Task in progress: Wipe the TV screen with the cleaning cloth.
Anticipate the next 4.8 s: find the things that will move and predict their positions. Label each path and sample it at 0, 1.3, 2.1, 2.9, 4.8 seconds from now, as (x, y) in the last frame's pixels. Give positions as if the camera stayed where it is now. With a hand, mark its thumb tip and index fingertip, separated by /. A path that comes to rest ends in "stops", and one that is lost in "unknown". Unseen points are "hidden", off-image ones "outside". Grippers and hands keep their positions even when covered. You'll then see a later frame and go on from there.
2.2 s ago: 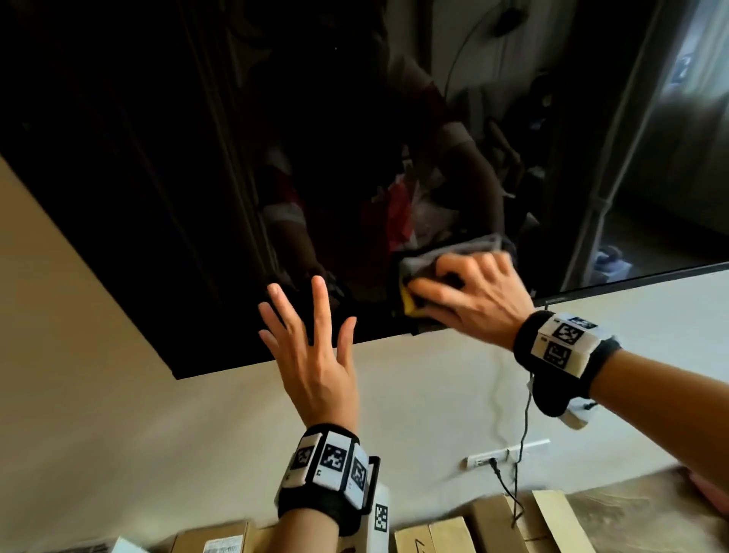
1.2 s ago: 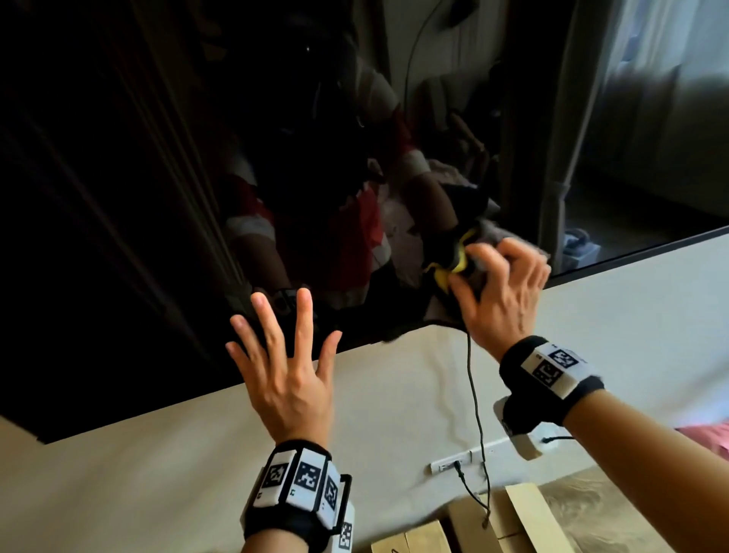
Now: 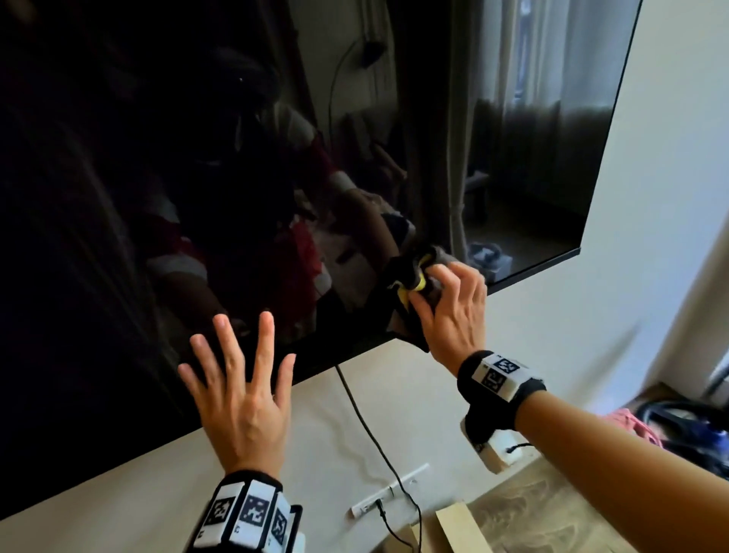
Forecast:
grey and yellow cleaning cloth: (424, 291) (536, 240) (563, 237) hidden outside
left hand: (293, 353)/(262, 316) (474, 262)/(467, 211) (417, 301)/(424, 246) (287, 364)/(295, 317) outside
right hand: (430, 277)/(451, 257) (530, 240)/(549, 219) (581, 237)/(591, 231) unknown

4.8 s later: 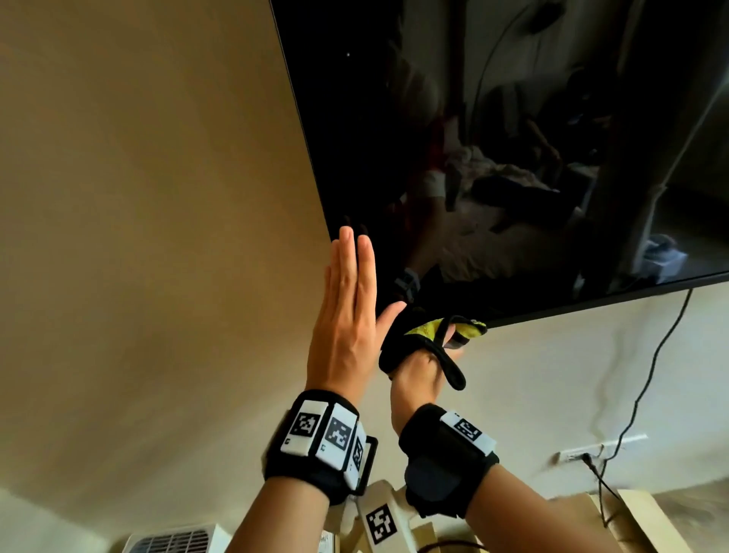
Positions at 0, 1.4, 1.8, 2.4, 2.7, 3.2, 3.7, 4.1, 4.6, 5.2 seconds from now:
grey and yellow cleaning cloth: (431, 334) (341, 124) (321, 12) outside outside outside outside outside outside outside
left hand: (399, 291)/(353, 240) (364, 330)/(335, 299) (353, 293)/(329, 251) (328, 198)/(298, 140) (310, 111)/(271, 22) outside outside outside outside outside
right hand: (467, 347)/(452, 324) (346, 174)/(312, 109) (329, 85)/outside outside outside outside outside outside outside outside

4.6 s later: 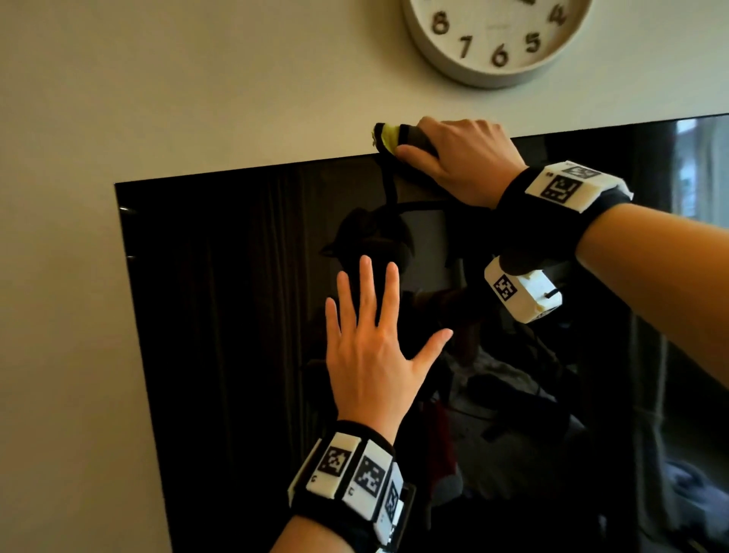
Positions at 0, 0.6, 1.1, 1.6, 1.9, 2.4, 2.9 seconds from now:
grey and yellow cleaning cloth: (412, 141) (563, 123) (678, 111) outside outside outside outside
left hand: (448, 333)/(390, 272) (521, 312)/(460, 258) (724, 287)/(630, 220) outside/(643, 224) outside outside outside
right hand: (402, 148)/(431, 147) (565, 130)/(583, 132) (673, 117)/(684, 118) outside outside outside outside

